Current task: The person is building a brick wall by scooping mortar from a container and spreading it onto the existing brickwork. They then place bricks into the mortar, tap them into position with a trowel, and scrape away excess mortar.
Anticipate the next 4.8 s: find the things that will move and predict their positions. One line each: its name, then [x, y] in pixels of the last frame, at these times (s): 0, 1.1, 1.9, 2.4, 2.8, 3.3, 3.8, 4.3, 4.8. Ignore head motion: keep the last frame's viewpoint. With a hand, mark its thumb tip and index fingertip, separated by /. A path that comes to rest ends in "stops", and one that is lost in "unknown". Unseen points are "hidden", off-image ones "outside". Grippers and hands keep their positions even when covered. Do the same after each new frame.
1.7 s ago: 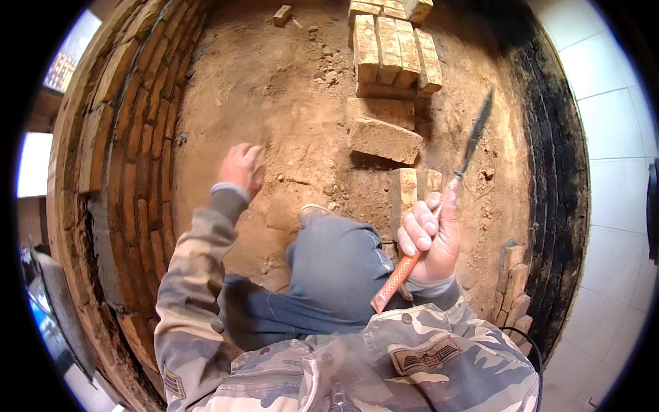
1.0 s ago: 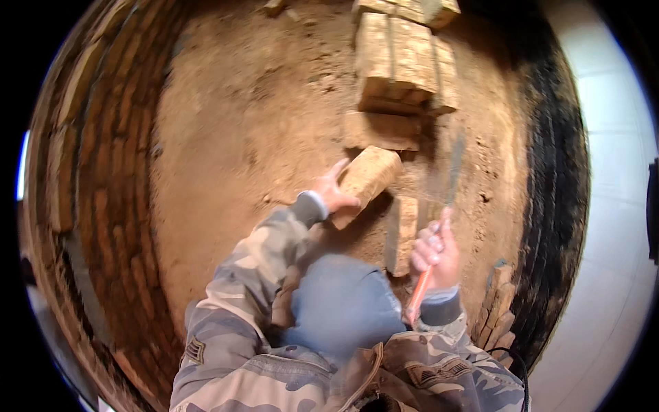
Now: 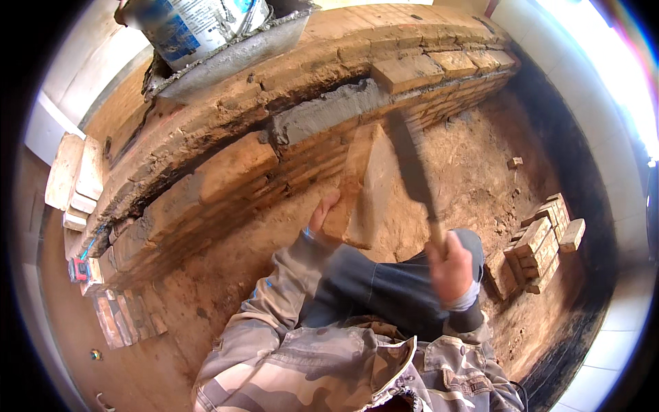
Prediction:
trowel with orange handle: [428, 206] [420, 163] [440, 175] [455, 175] [456, 171] [453, 168] [452, 165] [440, 58] [407, 83]
tan clay brick: [360, 185] [283, 185] [363, 180] [383, 90] [386, 83] [385, 81] [361, 90] stops
left hand: [335, 193]/[357, 188] [232, 203]/[262, 157] [291, 199]/[302, 175] [335, 112]/[328, 76] [342, 107]/[337, 76] [342, 109]/[336, 81] [305, 117]/[291, 113] stops
right hand: [432, 244]/[435, 240] [428, 197]/[424, 197] [450, 211]/[443, 212] [458, 213]/[451, 213] [460, 207]/[454, 208] [458, 203]/[452, 204] [462, 195]/[454, 199] [451, 91]/[457, 89] [429, 103]/[430, 96]

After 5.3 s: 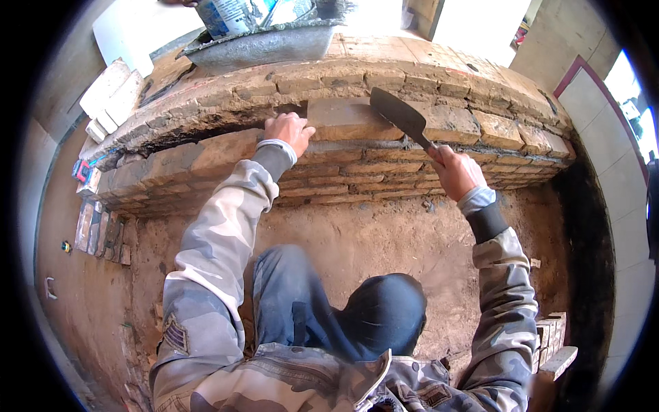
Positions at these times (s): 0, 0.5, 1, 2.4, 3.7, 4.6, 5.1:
trowel with orange handle: [416, 132] [403, 128] [417, 120] [396, 187] [458, 179] [294, 137] [361, 268]
left hand: [313, 129]/[303, 124] [314, 130]/[305, 127] [314, 130]/[305, 125] [311, 129]/[319, 113] [259, 252]/[255, 241] [269, 273]/[264, 265] [186, 344]/[197, 354]
right hand: [438, 163]/[441, 155] [424, 153]/[428, 149] [429, 159]/[434, 151] [399, 220]/[411, 221] [469, 204]/[480, 203] [302, 166]/[315, 177] [344, 292]/[382, 292]

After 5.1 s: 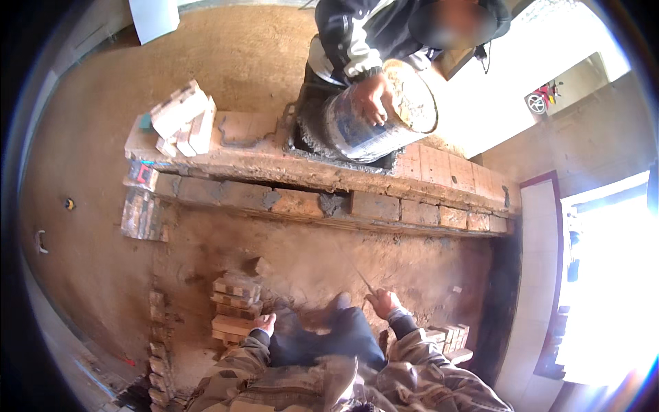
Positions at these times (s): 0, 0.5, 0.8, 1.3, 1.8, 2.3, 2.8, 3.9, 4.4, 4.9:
trowel with orange handle: [371, 289] [377, 262] [376, 246] [372, 207] [345, 163] [328, 139] [350, 151] [323, 203] [306, 225] [330, 227]
left hand: [275, 313]/[272, 317] [227, 307]/[232, 314] [243, 312]/[243, 319] [233, 298]/[232, 306] [215, 335]/[223, 338] [236, 317]/[242, 324] [247, 300]/[247, 308] [286, 323]/[270, 320] [279, 323]/[267, 323] [271, 323]/[260, 322]
right hand: [366, 297]/[375, 297] [375, 286]/[379, 284] [377, 263]/[377, 261] [382, 228]/[382, 235] [344, 173]/[347, 184] [331, 151]/[331, 162] [353, 166]/[353, 181] [341, 211]/[344, 206] [312, 242]/[315, 250] [335, 242]/[340, 251]

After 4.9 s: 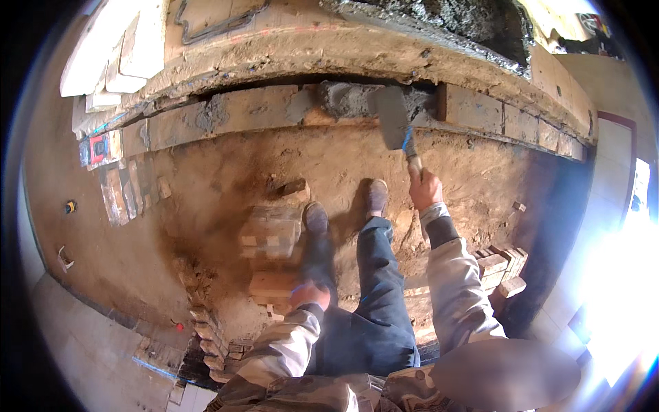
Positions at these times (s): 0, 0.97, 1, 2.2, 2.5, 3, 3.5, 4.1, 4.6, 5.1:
trowel with orange handle: [403, 141] [414, 152] [419, 149] [460, 59] [413, 109] [423, 146] [457, 149] [414, 166] [339, 144] [372, 124]
left hand: [325, 288]/[309, 285] [329, 284]/[316, 283] [329, 285]/[315, 283] [347, 283]/[330, 286] [340, 285]/[324, 286] [327, 286]/[313, 285] [319, 283]/[306, 282] [320, 293]/[304, 287] stops
right hand: [413, 168]/[418, 179] [433, 184]/[439, 185] [444, 182]/[450, 185] [499, 80]/[510, 84] [454, 126]/[463, 122] [436, 173]/[443, 179] [455, 178]/[460, 187] [414, 178]/[401, 189] [347, 163]/[347, 173] [375, 150]/[375, 157]

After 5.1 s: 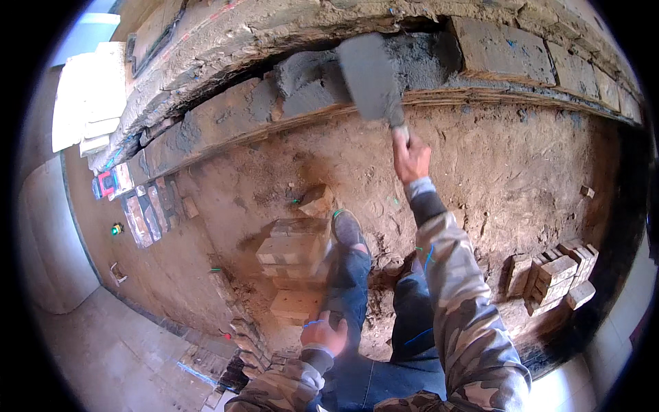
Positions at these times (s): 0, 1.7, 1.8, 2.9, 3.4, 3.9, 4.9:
trowel with orange handle: [383, 103] [418, 125] [399, 143] [477, 342] [479, 340] [486, 339] [511, 331]
tan clay brick: [557, 267] [557, 267] [557, 267] [557, 267] [557, 267] [546, 245] [469, 282]
left hand: [344, 323]/[327, 314] [371, 317]/[358, 313] [369, 319]/[355, 315] [457, 277]/[458, 264] [533, 271]/[529, 251] [548, 251]/[538, 242] [465, 275]/[457, 244]
right hand: [392, 136]/[398, 145] [429, 165]/[427, 165] [419, 180]/[419, 180] [474, 341]/[469, 342] [478, 340]/[476, 344] [484, 340]/[481, 341] [494, 357]/[479, 362]

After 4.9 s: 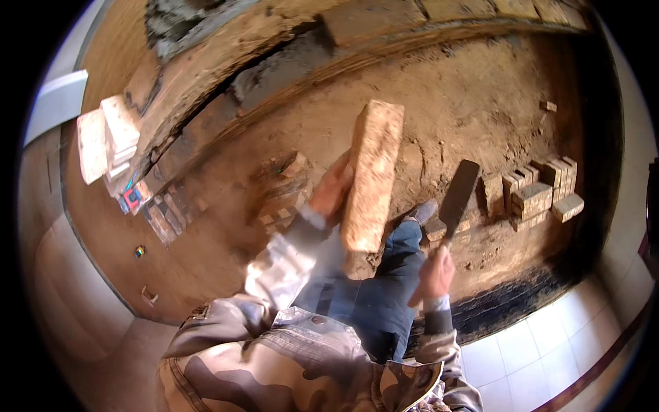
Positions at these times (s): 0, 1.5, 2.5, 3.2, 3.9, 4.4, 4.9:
trowel with orange handle: [451, 221] [382, 200] [372, 145] [385, 143] [397, 208] [406, 206] [411, 193]
tan clay brick: [371, 177] [276, 210] [301, 207] [290, 192] [270, 89] [281, 56] [279, 60]
left hand: [349, 168]/[357, 155] [241, 205]/[288, 188] [278, 198]/[284, 185] [259, 194]/[270, 185] [273, 109]/[255, 69] [297, 69]/[291, 35] [305, 54]/[279, 36]
right hand: [441, 246]/[431, 255] [392, 229]/[396, 236] [399, 163]/[417, 166] [402, 162]/[415, 175] [407, 231]/[410, 246] [414, 224]/[414, 246] [423, 212]/[423, 236]

